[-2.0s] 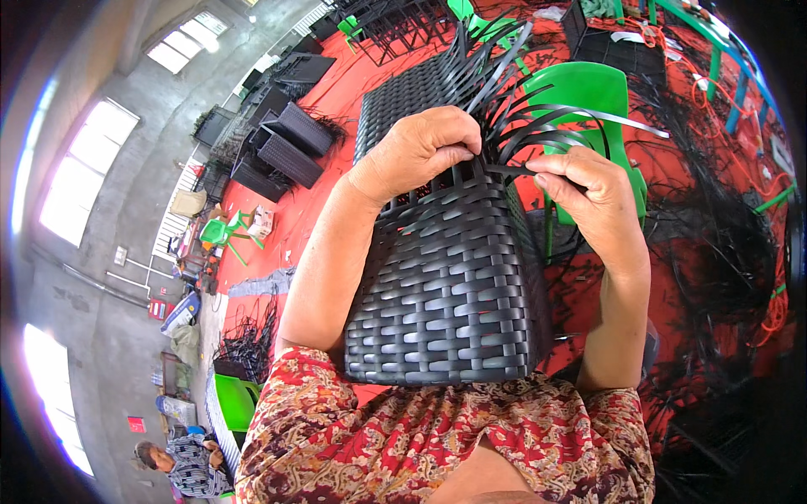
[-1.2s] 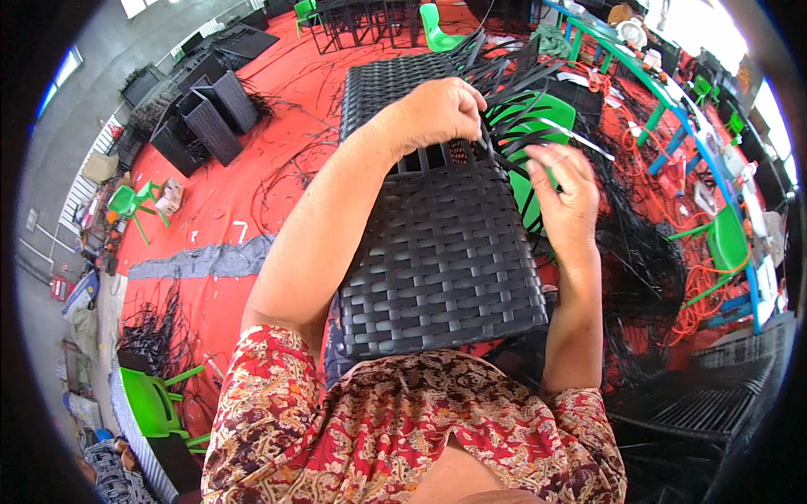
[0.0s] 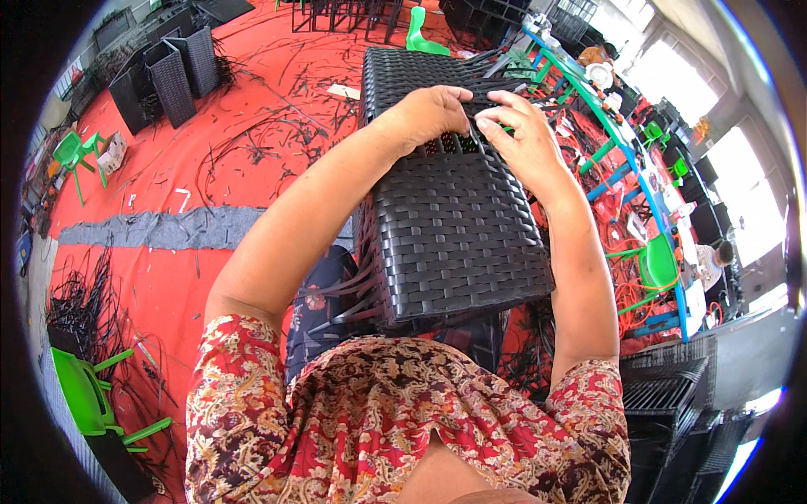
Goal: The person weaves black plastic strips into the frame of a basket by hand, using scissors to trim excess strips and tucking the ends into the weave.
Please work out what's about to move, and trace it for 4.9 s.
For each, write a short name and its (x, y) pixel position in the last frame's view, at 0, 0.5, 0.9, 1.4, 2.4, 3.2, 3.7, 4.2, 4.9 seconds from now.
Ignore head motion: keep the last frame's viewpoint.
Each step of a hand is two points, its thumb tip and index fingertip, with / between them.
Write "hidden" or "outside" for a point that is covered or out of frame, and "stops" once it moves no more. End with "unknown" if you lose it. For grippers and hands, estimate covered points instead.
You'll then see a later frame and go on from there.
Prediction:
black woven basket: (451, 189) (450, 187) (451, 183) (439, 186) (420, 197) (409, 209) (408, 213) (414, 215) (409, 220)
black plastic strip: (473, 126) (449, 136) (453, 131) (438, 132) (417, 131) (409, 142) (392, 160) (406, 168) (404, 185)
left hand: (469, 128)/(468, 134) (435, 149)/(430, 147) (444, 132)/(443, 136) (412, 139)/(415, 134) (398, 150)/(403, 147) (407, 147)/(410, 145) (382, 154)/(393, 156) (403, 162)/(402, 160) (394, 175)/(397, 166)
right hand: (482, 128)/(489, 124) (459, 143)/(474, 153) (459, 129)/(466, 127) (445, 121)/(452, 137) (420, 119)/(434, 129) (408, 133)/(418, 125) (390, 150)/(407, 143) (400, 153)/(417, 150) (400, 150)/(416, 149)

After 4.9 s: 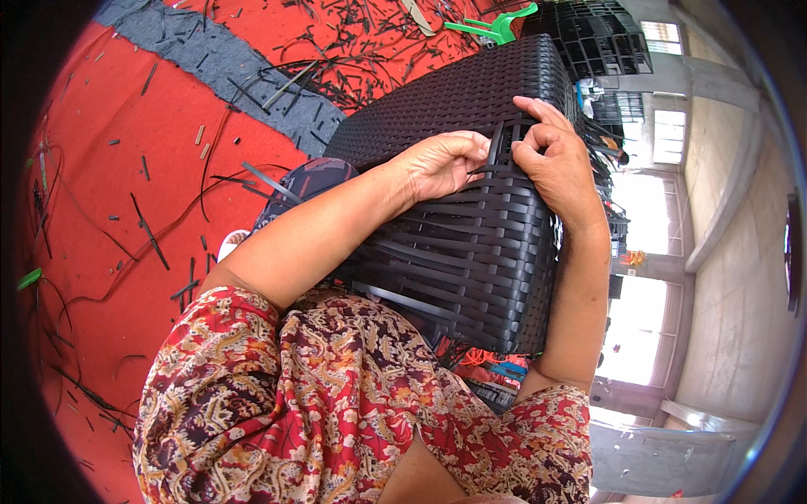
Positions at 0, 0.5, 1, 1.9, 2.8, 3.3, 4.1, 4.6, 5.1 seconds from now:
black woven basket: (467, 202) (509, 199) (464, 160) (438, 117) (514, 214) (532, 247) (527, 217) (476, 186) (468, 179)
black plastic strip: (484, 168) (466, 159) hidden hidden hidden hidden hidden hidden hidden
black plastic strip: hidden hidden hidden hidden (568, 199) (582, 196) (622, 199) (570, 233) (567, 207)
left hand: (485, 152)/(491, 147) (439, 162)/(435, 158) (328, 128)/(333, 128) (389, 5)/outside (598, 162)/(570, 163) (584, 175)/(580, 176) (578, 193)/(573, 181) (541, 173)/(538, 163) (525, 158)/(522, 149)
right hand: (519, 146)/(530, 157) (590, 140)/(593, 136) (498, 162)/(508, 143) (499, 165)/(497, 149) (559, 206)/(551, 194) (564, 226)/(559, 221) (667, 218)/(658, 197) (619, 242)/(607, 235) (595, 229)/(591, 245)

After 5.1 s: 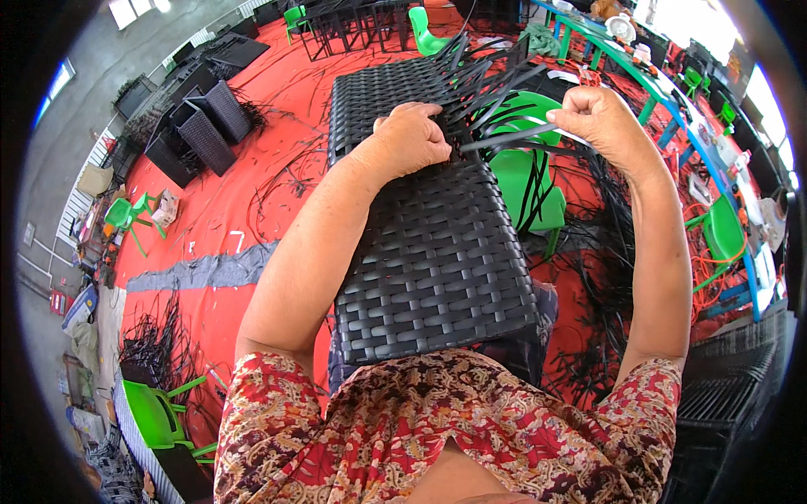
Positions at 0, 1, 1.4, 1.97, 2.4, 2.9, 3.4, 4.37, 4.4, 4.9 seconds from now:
black woven basket: (422, 214) (434, 205) (447, 199) (456, 198) (449, 194) (452, 193) (454, 188) (430, 197) stops
black plastic strip: (511, 136) (452, 116) (440, 128) (447, 141) (414, 132) (414, 148) (409, 140) (388, 151) (388, 151) (400, 156)
left hand: (439, 152)/(435, 148) (451, 110)/(462, 110) (429, 131)/(429, 126) (444, 149)/(442, 149) (408, 130)/(408, 131) (418, 152)/(418, 152) (397, 131)/(398, 133) (388, 163)/(385, 153) (388, 164)/(384, 153) (388, 154)/(397, 145)
right hand: (551, 116)/(573, 130) (460, 104)/(465, 100) (450, 120)/(459, 129) (457, 138)/(464, 139) (426, 131)/(438, 141) (423, 149)/(439, 149) (441, 128)/(432, 128) (400, 137)/(400, 128) (401, 137)/(401, 126) (411, 142)/(414, 135)

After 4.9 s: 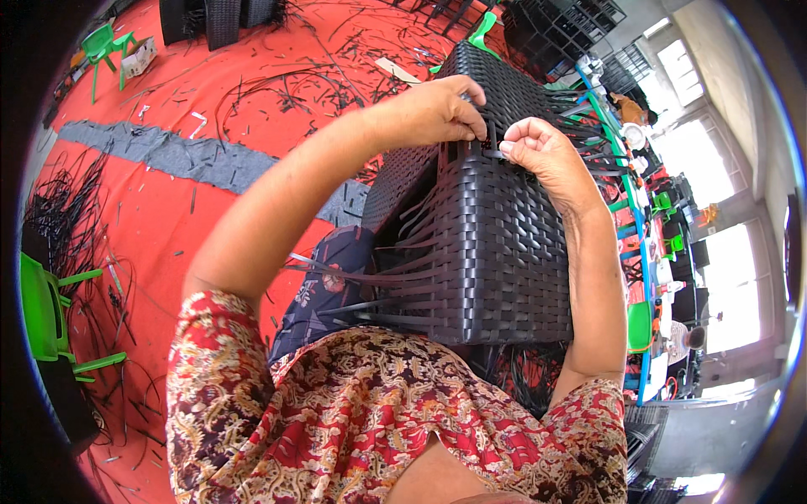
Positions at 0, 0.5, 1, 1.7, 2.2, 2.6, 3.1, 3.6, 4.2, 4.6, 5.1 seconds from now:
black woven basket: (479, 202) (475, 201) (471, 205) (465, 207) (464, 203) (470, 216) (466, 217) (491, 199) (481, 206) (480, 204) (466, 209)
black plastic strip: (494, 152) (488, 147) (486, 147) (478, 143) (450, 129) (473, 153) (442, 171) (440, 150) hidden hidden hidden
left hand: (465, 136)/(479, 135) (470, 134)/(469, 132) (491, 129)/(494, 125) (472, 146)/(461, 143) (438, 126)/(445, 126) (473, 161)/(482, 159) (427, 180)/(427, 181) (346, 184)/(349, 168) (448, 162)/(451, 149) (542, 141)/(538, 127) (536, 145)/(548, 145)
right hand: (503, 145)/(507, 141) (500, 140)/(505, 136) (500, 143)/(506, 139) (486, 145)/(496, 140) (472, 120)/(483, 140) (484, 141)/(501, 148) (498, 120)/(502, 105) (515, 196)/(527, 164) (508, 239)/(513, 208) (546, 204)/(541, 198) (539, 184)/(530, 183)

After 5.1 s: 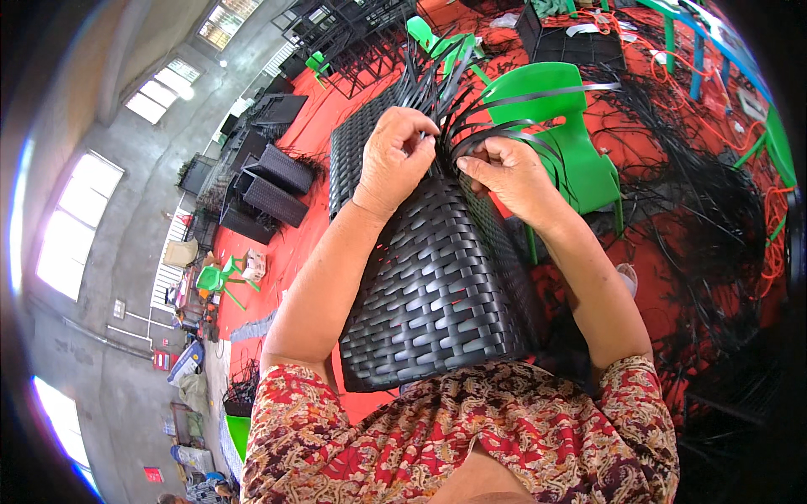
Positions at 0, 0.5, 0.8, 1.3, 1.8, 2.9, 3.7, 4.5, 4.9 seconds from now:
black woven basket: (429, 246) (434, 244) (433, 248) (419, 267) (409, 269) (409, 262) (456, 247) (456, 232) (461, 224)
black plastic strip: (477, 145) (511, 142) (591, 156) (443, 106) (431, 165) (449, 173) (441, 162) (450, 124) (448, 137)
left hand: (426, 141)/(431, 129) (449, 143)/(440, 140) (428, 131)/(437, 136) (378, 138)/(390, 138) (372, 146)/(388, 145) (420, 180)/(424, 170) (417, 173)/(408, 166) (450, 130)/(463, 125) (436, 153)/(436, 147)
right hand: (462, 164)/(463, 167) (557, 109)/(530, 117) (724, 151)/(721, 145) (574, 77)/(537, 87) (486, 159)/(499, 159) (476, 178)/(473, 166) (458, 178)/(456, 172) (448, 139)/(459, 134) (449, 136)/(448, 117)

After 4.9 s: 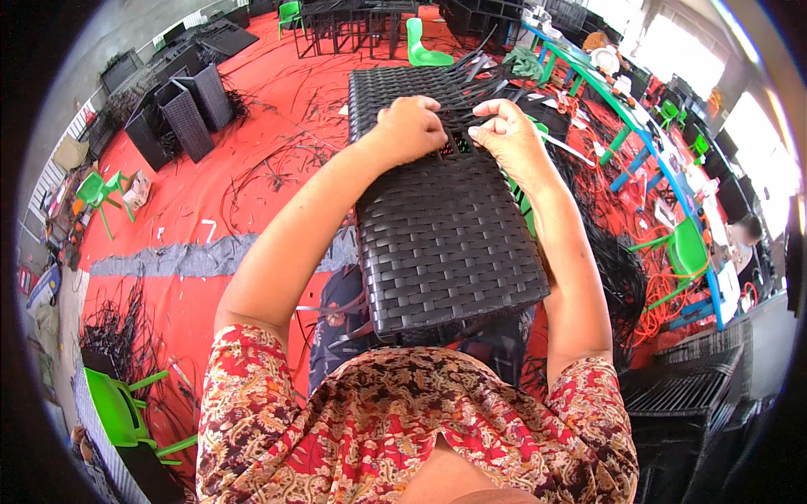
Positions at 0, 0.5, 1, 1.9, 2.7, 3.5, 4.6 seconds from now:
black woven basket: (439, 208) (434, 194) (444, 187) (447, 191) (430, 196) (406, 210) (441, 216)
black plastic strip: (460, 132) (455, 134) (450, 116) (439, 141) (414, 144) (368, 145) (414, 142)
left hand: (440, 139)/(438, 134) (460, 148)/(444, 122) (444, 116)/(445, 122) (432, 146)/(434, 137) (397, 149)/(404, 140) (360, 144)/(365, 147) (396, 153)/(409, 138)
right hand: (471, 132)/(475, 118) (466, 142)/(455, 127) (452, 121)/(456, 127) (440, 142)/(444, 132) (420, 136)/(424, 140) (375, 142)/(376, 141) (414, 135)/(419, 109)

